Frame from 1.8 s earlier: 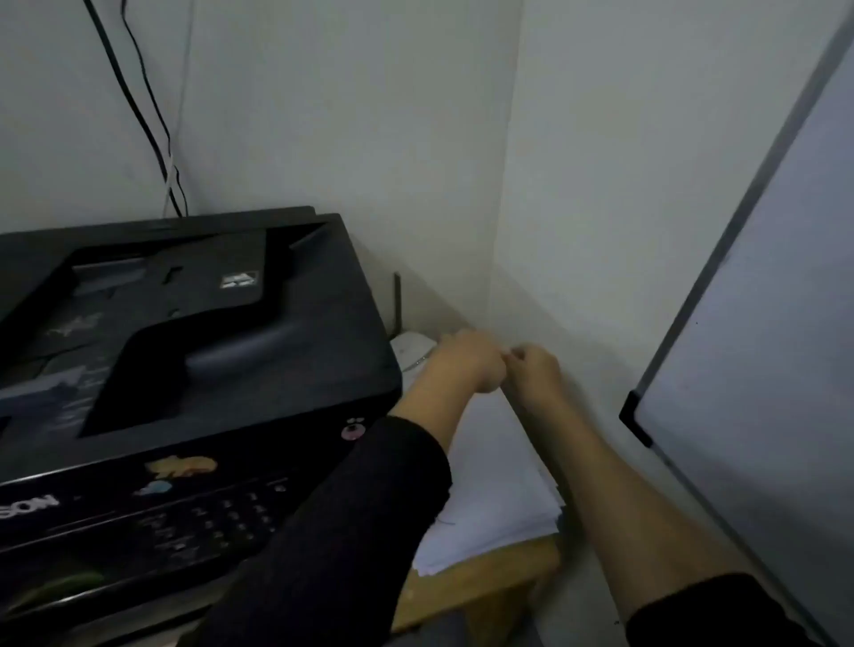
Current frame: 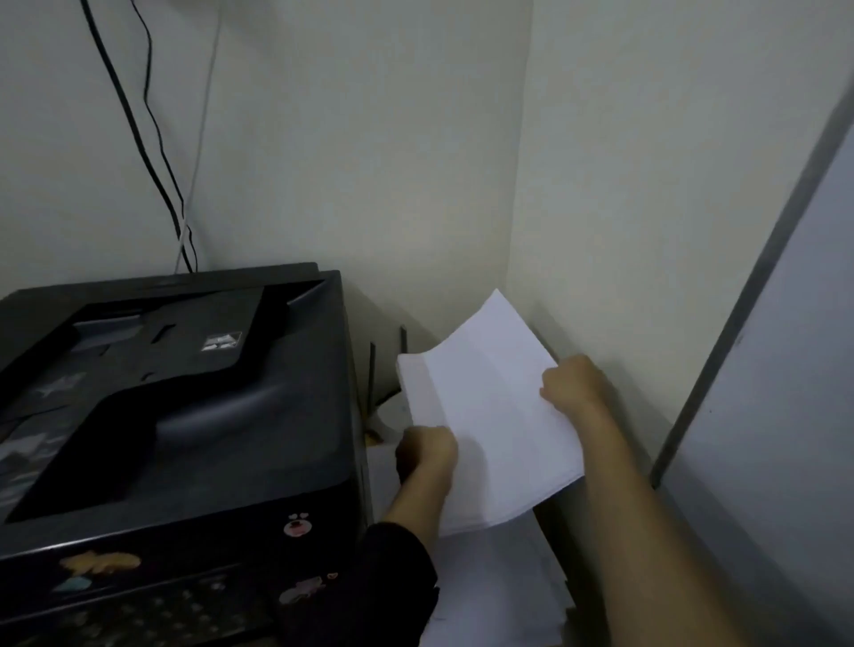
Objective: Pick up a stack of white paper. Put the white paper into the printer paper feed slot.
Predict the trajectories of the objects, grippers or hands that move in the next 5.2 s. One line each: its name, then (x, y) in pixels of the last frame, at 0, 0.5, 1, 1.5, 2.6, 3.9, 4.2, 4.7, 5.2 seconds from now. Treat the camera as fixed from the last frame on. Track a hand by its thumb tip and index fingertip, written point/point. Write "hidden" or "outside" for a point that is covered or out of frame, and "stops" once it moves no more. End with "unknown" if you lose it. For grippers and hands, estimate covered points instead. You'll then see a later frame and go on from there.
stack of white paper: (491, 420) (414, 293) (89, 283) outside outside outside outside outside outside
left hand: (437, 433)/(430, 445) (334, 284)/(333, 287) outside outside outside outside outside outside outside
right hand: (547, 382)/(551, 385) (463, 235)/(468, 239) (155, 248)/(129, 251) outside outside outside outside/(10, 279) outside/(7, 372) outside

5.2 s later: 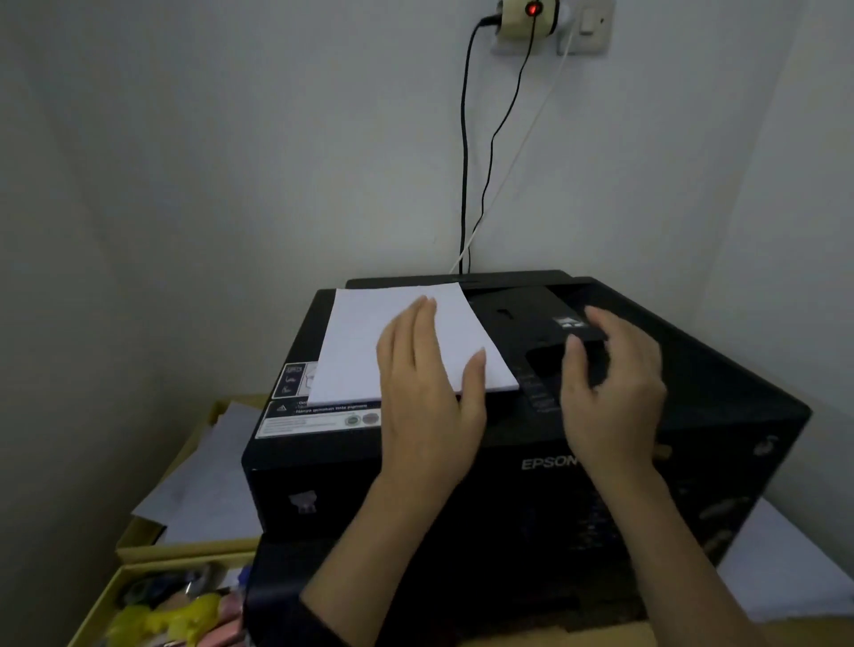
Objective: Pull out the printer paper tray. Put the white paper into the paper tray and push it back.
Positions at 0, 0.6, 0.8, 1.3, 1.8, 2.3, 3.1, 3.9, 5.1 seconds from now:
black paper tray with blue guides: (514, 587) (514, 587) (514, 587) (530, 604) (539, 610) (545, 619) outside outside outside
left hand: (475, 346)/(428, 298) (496, 579)/(508, 603) (482, 573)/(499, 590) (486, 569)/(511, 586) (530, 616)/(512, 600) (548, 639)/(498, 581) outside outside (523, 488)/(508, 476)
right hand: (575, 337)/(591, 307) (554, 587)/(552, 609) (566, 577)/(549, 584) (572, 568)/(541, 579) (556, 600)/(571, 593) (566, 592)/(561, 623) outside outside (571, 440)/(569, 459)

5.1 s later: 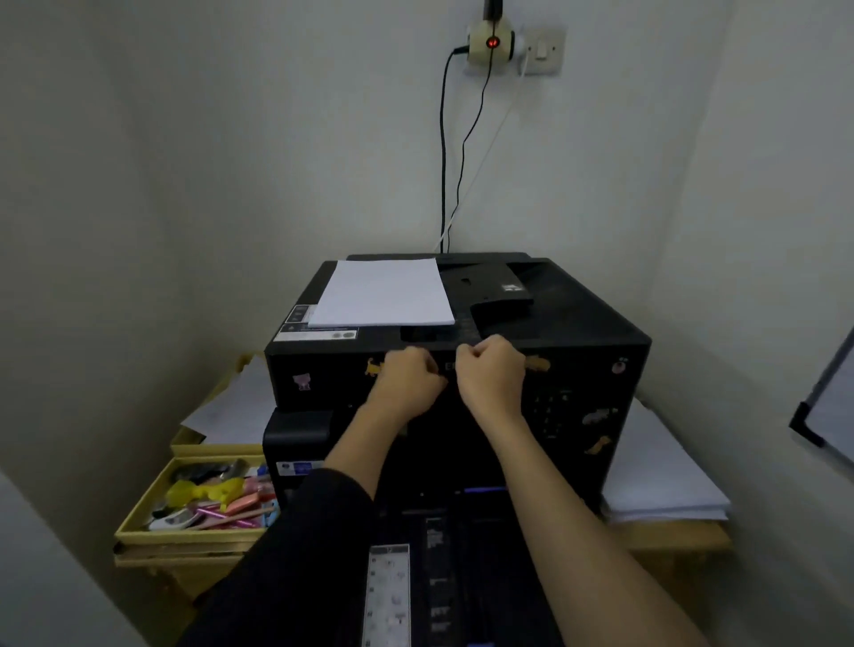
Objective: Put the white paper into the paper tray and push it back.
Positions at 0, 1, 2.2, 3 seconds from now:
stack of white paper: (384, 291) (384, 284) (391, 205) (489, 343)
left hand: (441, 376)/(436, 374) (375, 310)/(364, 308) (333, 254)/(325, 234) (424, 381)/(428, 357)
right hand: (470, 343)/(469, 356) (431, 272)/(424, 278) (436, 255)/(440, 251) (564, 379)/(553, 366)

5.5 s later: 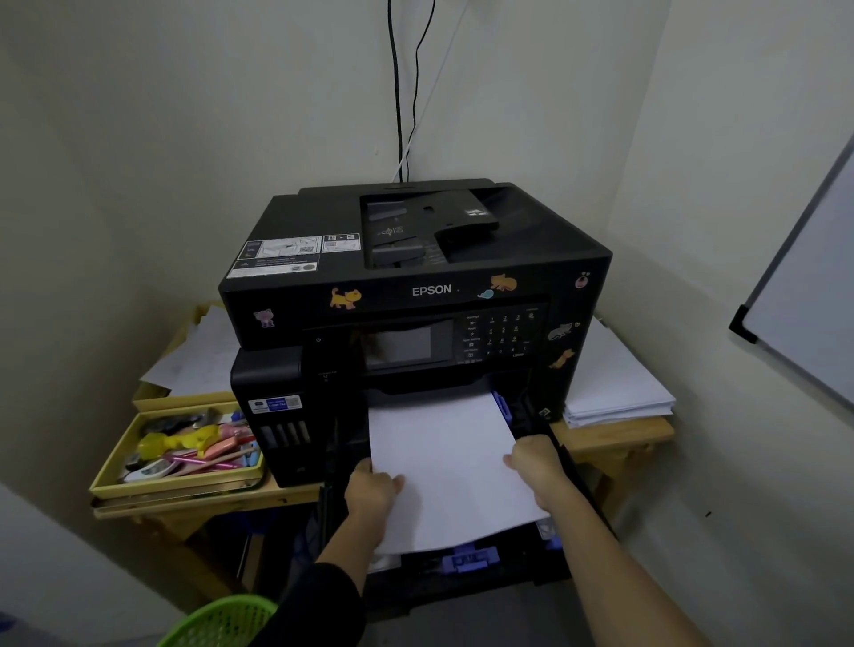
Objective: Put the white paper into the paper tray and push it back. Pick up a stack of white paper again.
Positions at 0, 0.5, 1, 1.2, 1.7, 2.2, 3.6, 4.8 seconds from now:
stack of white paper: hidden (446, 470) (446, 471) (445, 471) (442, 462) (433, 425) (441, 397) hidden
black paper tray with blue guides: (454, 494) (454, 494) (454, 494) (454, 494) (454, 476) (441, 449) (439, 415) (436, 402)

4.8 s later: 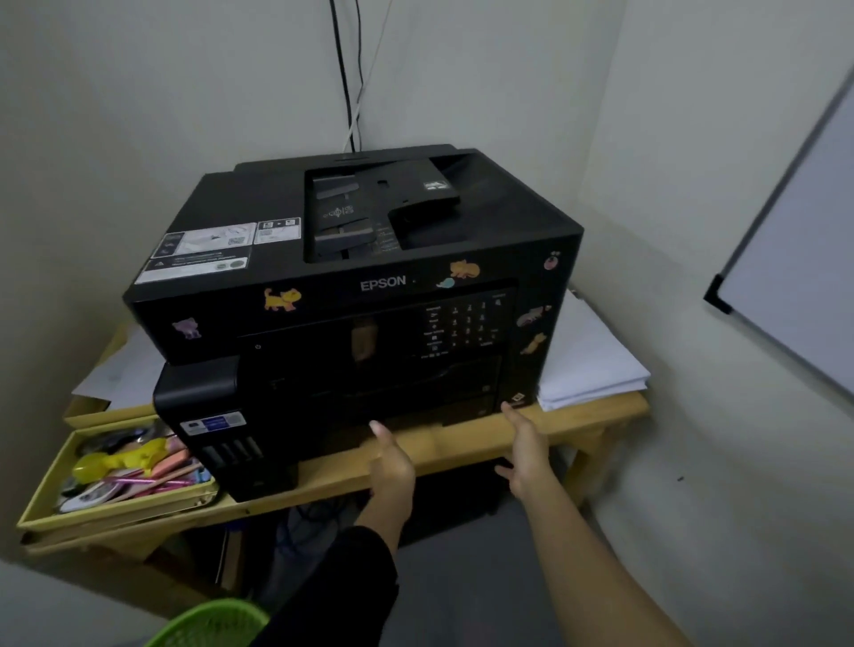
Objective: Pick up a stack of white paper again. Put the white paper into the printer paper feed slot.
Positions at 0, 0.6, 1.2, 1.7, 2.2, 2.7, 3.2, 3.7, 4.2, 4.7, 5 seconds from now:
stack of white paper: (587, 351) (587, 351) (561, 335) (561, 333) (590, 290) (604, 194) (428, 131) (259, 52) (247, 84) stops
left hand: (374, 419)/(376, 455) (610, 365)/(585, 368) (570, 373)/(545, 367) (571, 373)/(548, 368) (575, 298)/(525, 303) (578, 172)/(548, 162) (366, 125)/(345, 119) (192, 106)/(161, 77) (180, 87)/(151, 83) (181, 107)/(161, 105) (203, 135)/(172, 128)
right hand: (499, 404)/(509, 419) (610, 352)/(603, 347) (594, 346)/(619, 347) (606, 325)/(608, 328) (644, 286)/(647, 299) (636, 232)/(638, 243) (477, 158)/(477, 154) (328, 120)/(325, 98) (299, 100)/(309, 90) (298, 117)/(317, 106) (308, 132)/(324, 112)

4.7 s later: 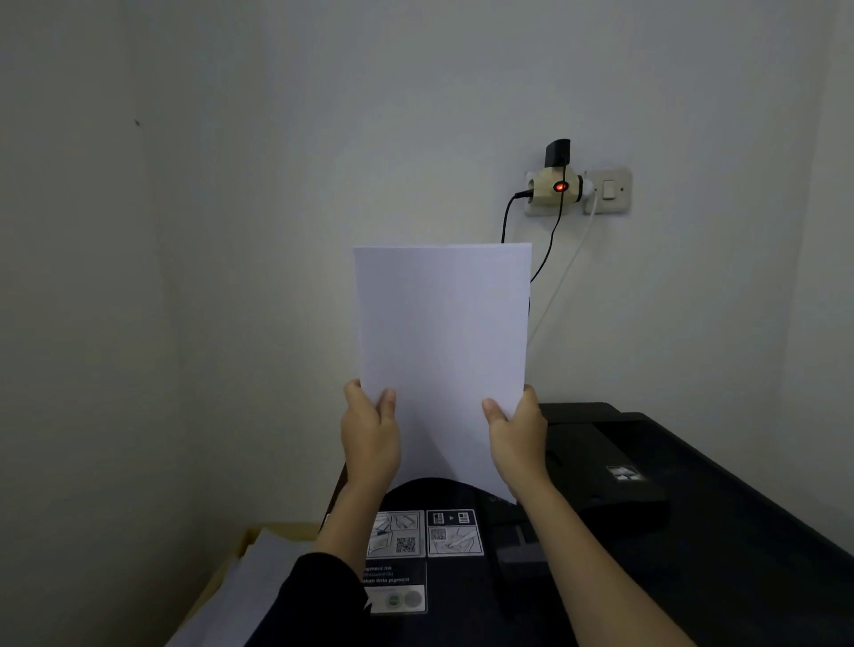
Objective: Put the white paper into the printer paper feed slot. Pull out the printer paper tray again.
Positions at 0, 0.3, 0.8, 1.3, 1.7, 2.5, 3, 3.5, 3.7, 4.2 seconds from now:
stack of white paper: (443, 365) (443, 364) (441, 356) (442, 487) (441, 498) stops
left hand: (385, 390)/(365, 383) (395, 413)/(367, 402) (384, 403)/(359, 391) (373, 478)/(380, 492) (372, 501)/(344, 483) outside outside outside outside outside
right hand: (489, 401)/(504, 387) (494, 414)/(509, 392) (500, 405)/(503, 396) (500, 478)/(499, 475) (498, 497)/(517, 486) outside outside outside outside outside

